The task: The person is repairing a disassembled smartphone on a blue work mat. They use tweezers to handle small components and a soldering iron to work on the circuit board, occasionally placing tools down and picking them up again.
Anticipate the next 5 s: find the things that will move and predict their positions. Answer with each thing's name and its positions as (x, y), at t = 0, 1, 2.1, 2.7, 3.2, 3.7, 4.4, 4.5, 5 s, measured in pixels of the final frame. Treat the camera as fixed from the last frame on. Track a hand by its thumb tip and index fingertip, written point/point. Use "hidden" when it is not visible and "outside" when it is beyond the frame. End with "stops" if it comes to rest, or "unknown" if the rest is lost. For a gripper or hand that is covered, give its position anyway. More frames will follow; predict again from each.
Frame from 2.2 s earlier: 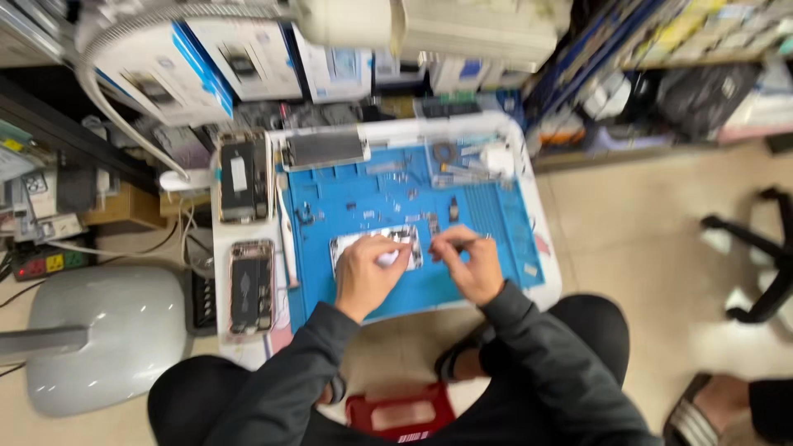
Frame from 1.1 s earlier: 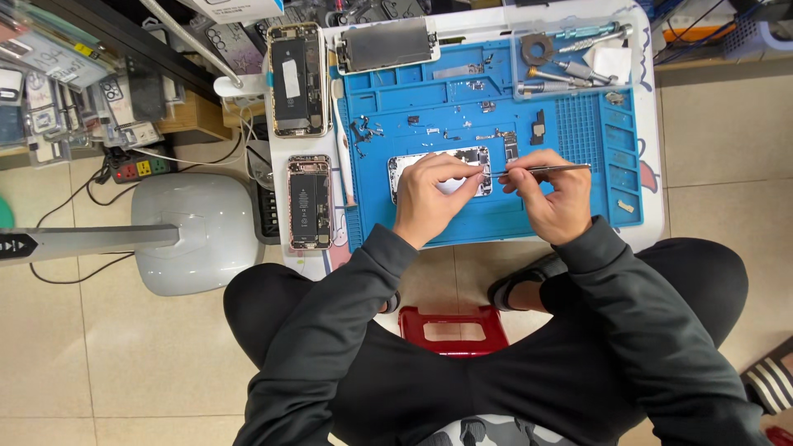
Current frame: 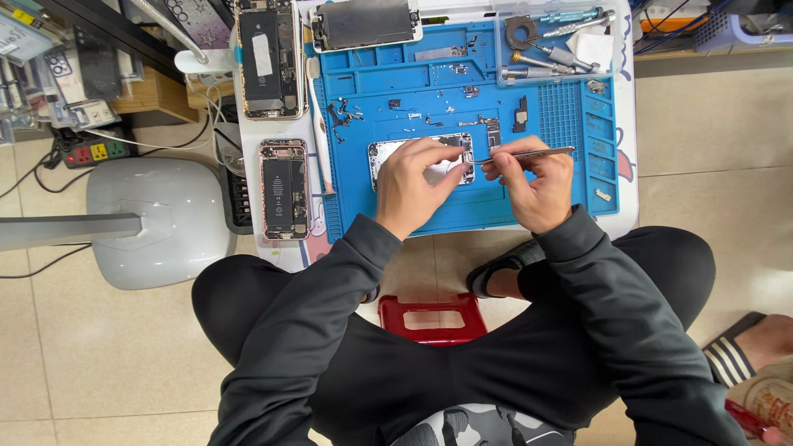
metal tweezers: (527, 155) (508, 149) (504, 151) (507, 151) (606, 114) (623, 107) (612, 125) (594, 130) (567, 130)
left hand: (461, 162)/(465, 150) (457, 181)/(461, 161) stops
right hand: (500, 152)/(494, 154) (491, 147)/(487, 150) (488, 146)/(482, 150) (488, 150)/(485, 156) (622, 115)/(605, 94) (652, 108)/(620, 78) (592, 106)/(591, 91) (569, 120)/(574, 102) (560, 142)/(565, 115)

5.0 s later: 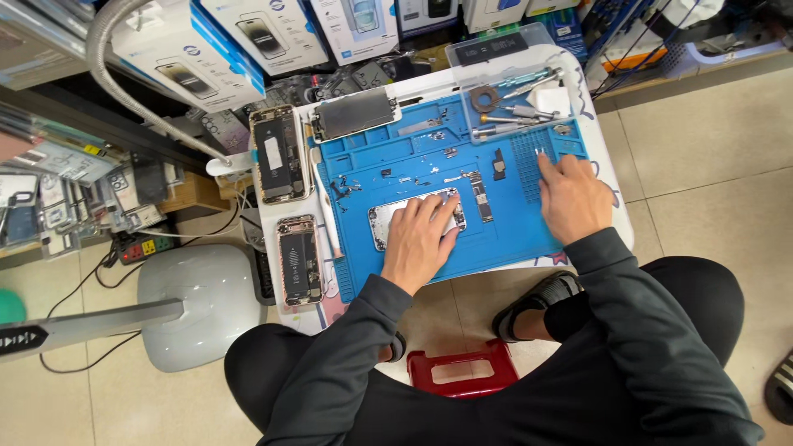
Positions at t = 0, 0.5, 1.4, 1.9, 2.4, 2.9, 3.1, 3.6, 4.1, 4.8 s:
silver precision screwdriver: (527, 111) (527, 111) (543, 152) (494, 191) (490, 182) (482, 189) (484, 188) stops
left hand: (454, 229)/(457, 201) (453, 228)/(446, 215) (456, 230)/(452, 216) stops
right hand: (543, 182)/(542, 158) (541, 111)/(540, 101) (514, 152)/(517, 144) (479, 197)/(480, 192) (472, 189)/(474, 187) stops

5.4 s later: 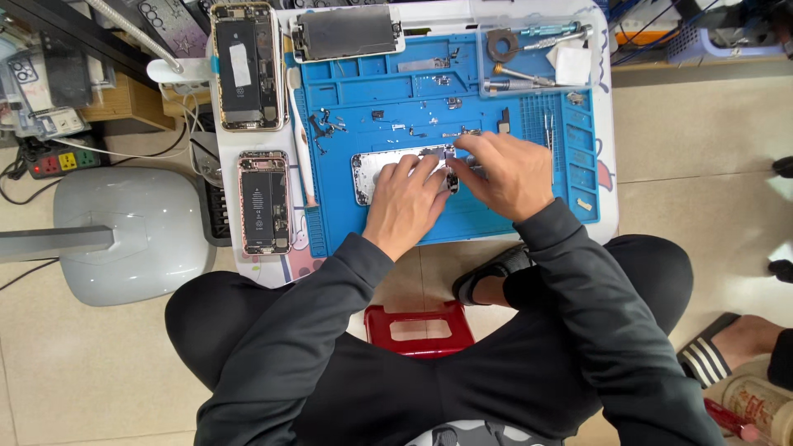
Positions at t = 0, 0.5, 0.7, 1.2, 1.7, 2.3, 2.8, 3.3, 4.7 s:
silver precision screwdriver: (468, 159) (467, 148) (466, 140) (465, 144) (465, 138) (452, 154) (452, 153) (440, 145) (563, 56)
right hand: (453, 157)/(455, 143) (455, 145)/(459, 134) (465, 138)/(461, 128) (462, 144)/(459, 132) (460, 141)/(459, 127) (453, 156)/(462, 158) (452, 150)/(456, 150) (443, 143)/(436, 129) (568, 63)/(571, 44)

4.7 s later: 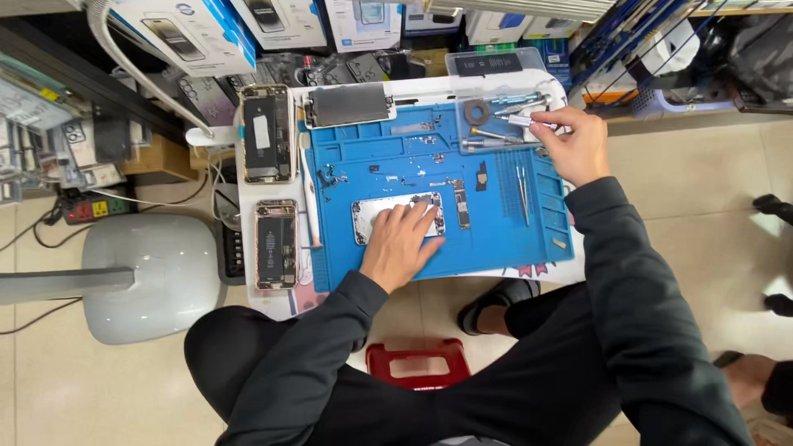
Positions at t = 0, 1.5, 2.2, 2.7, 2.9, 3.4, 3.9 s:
metal tweezers: (522, 192) (477, 253) (470, 223) (467, 238) (455, 254) (450, 257) (460, 264)
silver precision screwdriver: (527, 121) (504, 131) stops
left hand: (444, 240)/(433, 211) (435, 237)/(436, 232) (430, 222)/(435, 221) (403, 218)/(406, 214) (409, 224)/(409, 220) (413, 220)/(409, 217) (415, 221)/(411, 213)
right hand: (533, 126)/(533, 112) (467, 254)/(457, 254) (442, 231)/(444, 219) (443, 243)/(443, 239) (438, 258)/(434, 254) (436, 261)/(434, 258) (441, 261)/(436, 261)

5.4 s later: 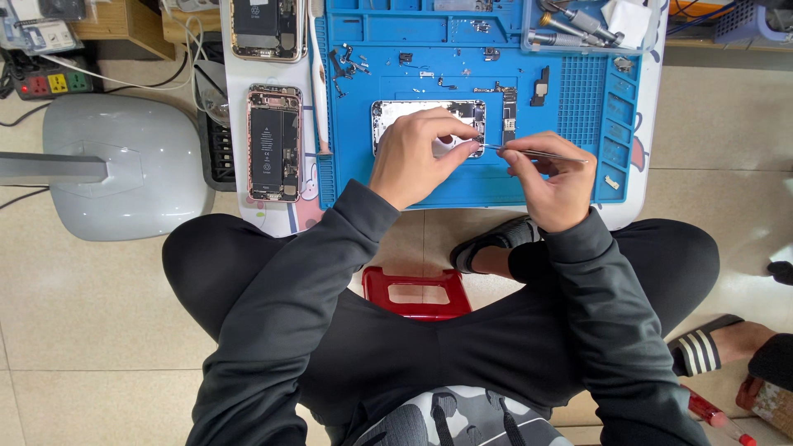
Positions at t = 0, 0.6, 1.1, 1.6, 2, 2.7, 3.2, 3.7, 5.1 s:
metal tweezers: (535, 154) (535, 158) (539, 160) (537, 146) (526, 143) (527, 146) (519, 145) (586, 131) (584, 127)
right hand: (506, 148)/(506, 143) (500, 151)/(500, 147) (502, 152)/(502, 150) (511, 139)/(509, 135) (503, 136)/(501, 130) (500, 139)/(500, 136) (500, 140)/(496, 135) (561, 117)/(559, 108) (588, 31)/(596, 17)

